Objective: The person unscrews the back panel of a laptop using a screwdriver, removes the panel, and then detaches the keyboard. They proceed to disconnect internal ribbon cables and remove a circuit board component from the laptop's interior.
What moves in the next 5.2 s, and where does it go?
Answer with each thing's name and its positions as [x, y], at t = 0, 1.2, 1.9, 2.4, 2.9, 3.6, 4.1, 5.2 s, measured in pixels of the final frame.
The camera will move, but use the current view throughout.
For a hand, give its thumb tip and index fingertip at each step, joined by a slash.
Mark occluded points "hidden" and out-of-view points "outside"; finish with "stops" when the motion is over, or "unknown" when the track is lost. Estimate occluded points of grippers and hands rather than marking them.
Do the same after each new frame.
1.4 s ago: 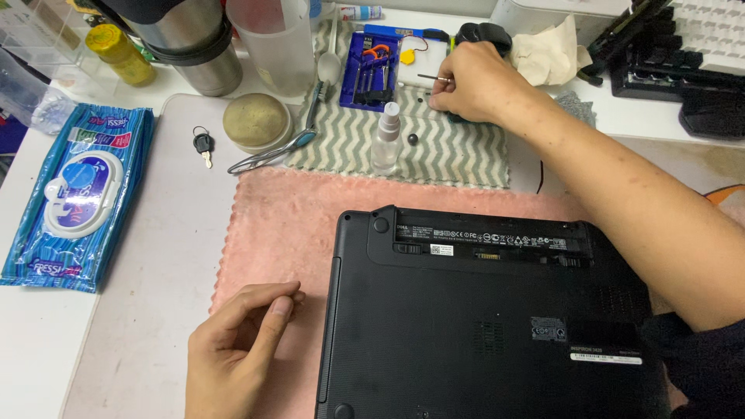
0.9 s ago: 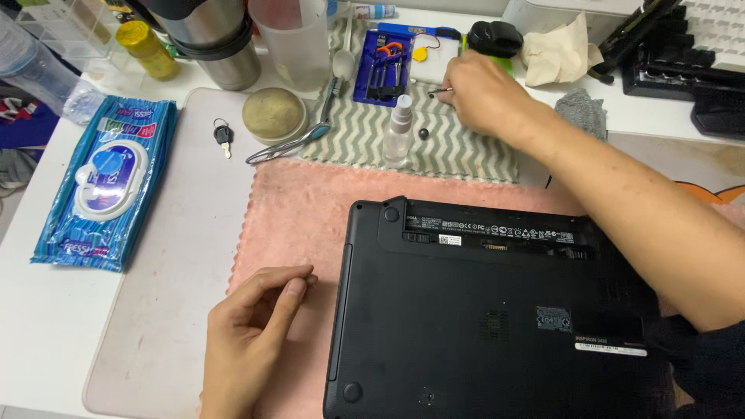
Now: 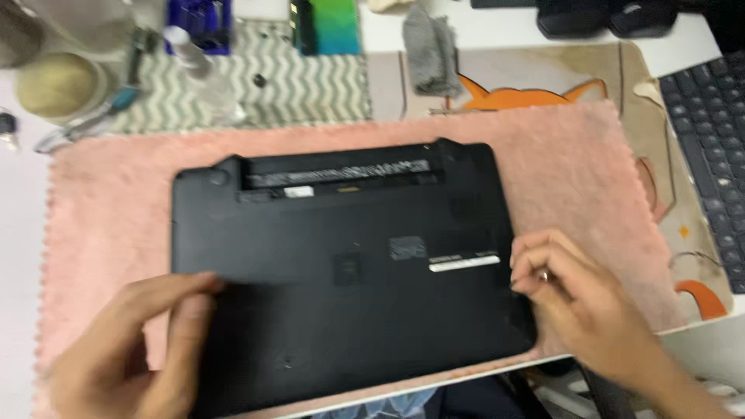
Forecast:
small silver precision screwdriver: [542, 276] [585, 319] [573, 319] [607, 297] [685, 405] [612, 371] [612, 384] [586, 364]
left hand: [203, 293]/[215, 283] [533, 315]/[531, 312] [514, 346]/[516, 340] [521, 351]/[516, 349] [537, 361]/[540, 363] [537, 360]/[539, 342] [543, 350]/[559, 317] [524, 362]/[518, 357]
right hand: [519, 275]/[519, 287] [540, 301]/[540, 301] [523, 302]/[519, 295] [617, 320]/[585, 283] [636, 396]/[628, 384] [590, 374]/[592, 363] [602, 370]/[594, 364] [601, 366]/[589, 355]

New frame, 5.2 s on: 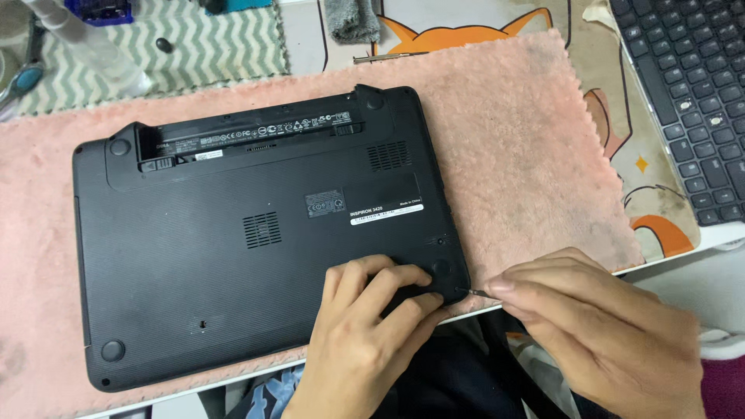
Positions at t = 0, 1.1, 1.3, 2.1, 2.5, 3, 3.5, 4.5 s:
small silver precision screwdriver: [489, 296] [474, 279] hidden hidden hidden hidden hidden hidden
right hand: [504, 296]/[492, 286] [497, 289]/[532, 295] [532, 281]/[531, 312] [450, 305]/[517, 301] [492, 271]/[529, 319] [516, 256]/[530, 318] [491, 262]/[515, 318] [511, 259]/[521, 310]

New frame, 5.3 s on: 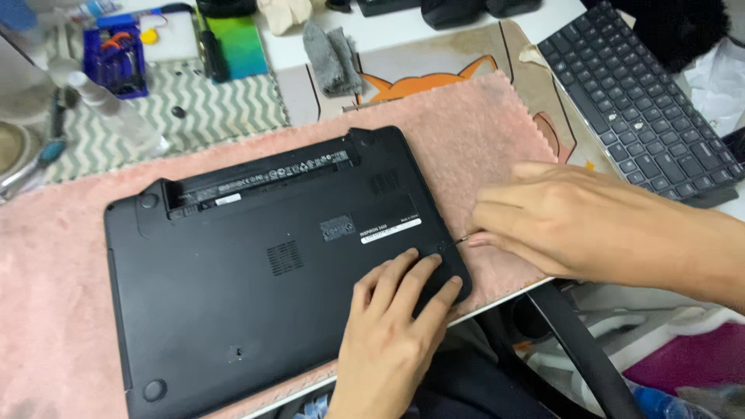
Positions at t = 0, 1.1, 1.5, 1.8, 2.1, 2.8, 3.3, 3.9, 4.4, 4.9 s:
small silver precision screwdriver: [463, 240] [449, 238] [449, 240] [449, 241] [449, 242] hidden hidden [444, 125] [261, 56] [210, 70]
left hand: [451, 303]/[454, 282] [452, 296]/[457, 279] [449, 296]/[457, 278] [451, 297]/[459, 280] [453, 295]/[458, 281] [460, 304]/[457, 289] [464, 317]/[460, 294] [237, 236]/[238, 231] [386, 279]/[374, 289] [345, 193]/[351, 197]
right hand: [479, 241]/[514, 243] [503, 209]/[486, 240] [454, 256]/[484, 232] [442, 254]/[487, 234] [488, 235]/[492, 247] [447, 250]/[488, 238] [447, 240]/[500, 236] [484, 123]/[421, 115] [251, 67]/[247, 63] [203, 80]/[203, 77]

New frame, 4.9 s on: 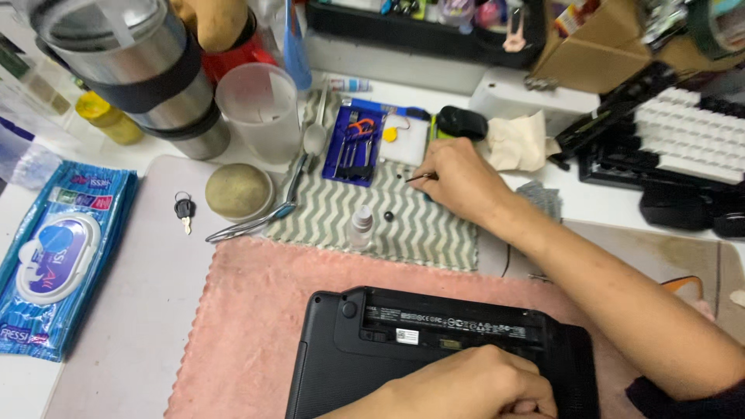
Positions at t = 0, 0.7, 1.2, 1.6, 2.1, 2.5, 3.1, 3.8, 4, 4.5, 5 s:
small silver precision screwdriver: [421, 177] [532, 198] [633, 354] [627, 349] [648, 338] [632, 325] [658, 295] [644, 330] [637, 330] [628, 344] hidden
left hand: outside [535, 340]/[539, 342] [510, 311]/[510, 315] [501, 306]/[500, 312] [501, 306]/[500, 305] [577, 310]/[591, 307] [537, 286]/[540, 279] [519, 285]/[519, 288] [521, 288]/[521, 291] [526, 304]/[525, 303] [523, 299]/[529, 299]
right hand: [412, 184]/[411, 178] [517, 205]/[519, 206] [600, 350]/[592, 345] [601, 347]/[588, 337] [629, 337]/[605, 316] [603, 309]/[608, 279] [684, 316]/[648, 285] [641, 334]/[639, 326] [636, 333]/[633, 326] [632, 360]/[622, 351] [606, 343]/[655, 366]

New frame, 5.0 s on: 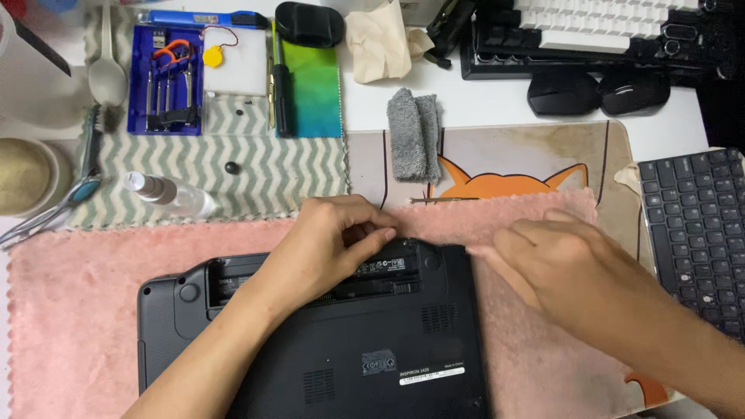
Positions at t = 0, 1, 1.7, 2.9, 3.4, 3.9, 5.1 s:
left hand: [391, 236]/[400, 233] [393, 240]/[392, 245] [391, 246]/[388, 250] [395, 234]/[398, 239] [410, 250]/[408, 249] [406, 245]/[405, 244] [373, 251]/[404, 242]
right hand: [480, 261]/[524, 274] [536, 235]/[523, 273] [463, 266]/[527, 267] [478, 262]/[502, 259] [456, 256]/[452, 250] [435, 251]/[452, 252] [395, 246]/[435, 240]

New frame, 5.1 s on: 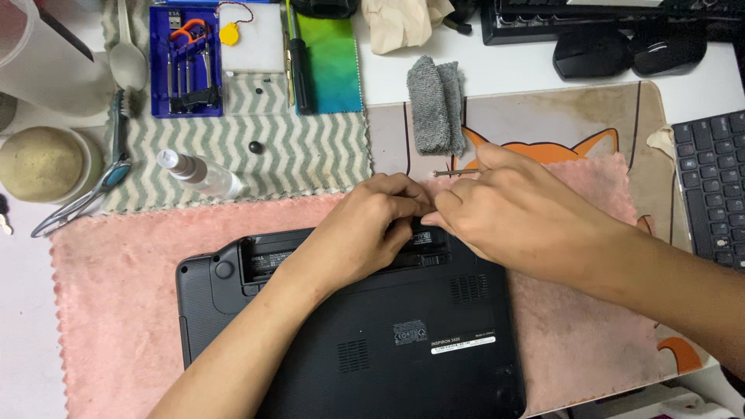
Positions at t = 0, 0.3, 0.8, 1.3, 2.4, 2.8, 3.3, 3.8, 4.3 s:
small clear spray bottle: [204, 176] [204, 176] [204, 176] [204, 176] [204, 176] [204, 176] [190, 191] [191, 187] outside
left hand: [402, 226]/[433, 217] [400, 226]/[435, 213] [401, 227]/[432, 215] [292, 141]/[312, 129] [271, 69]/[275, 68] [273, 72]/[279, 67] [156, 167]/[141, 158] [164, 161]/[153, 157] outside
right hand: [424, 220]/[465, 213] [478, 205]/[464, 207] [447, 222]/[464, 210] [455, 210]/[471, 216] [429, 228]/[471, 212] [433, 218]/[468, 206] [430, 224]/[466, 210] [442, 220]/[473, 205] [449, 212]/[479, 204]

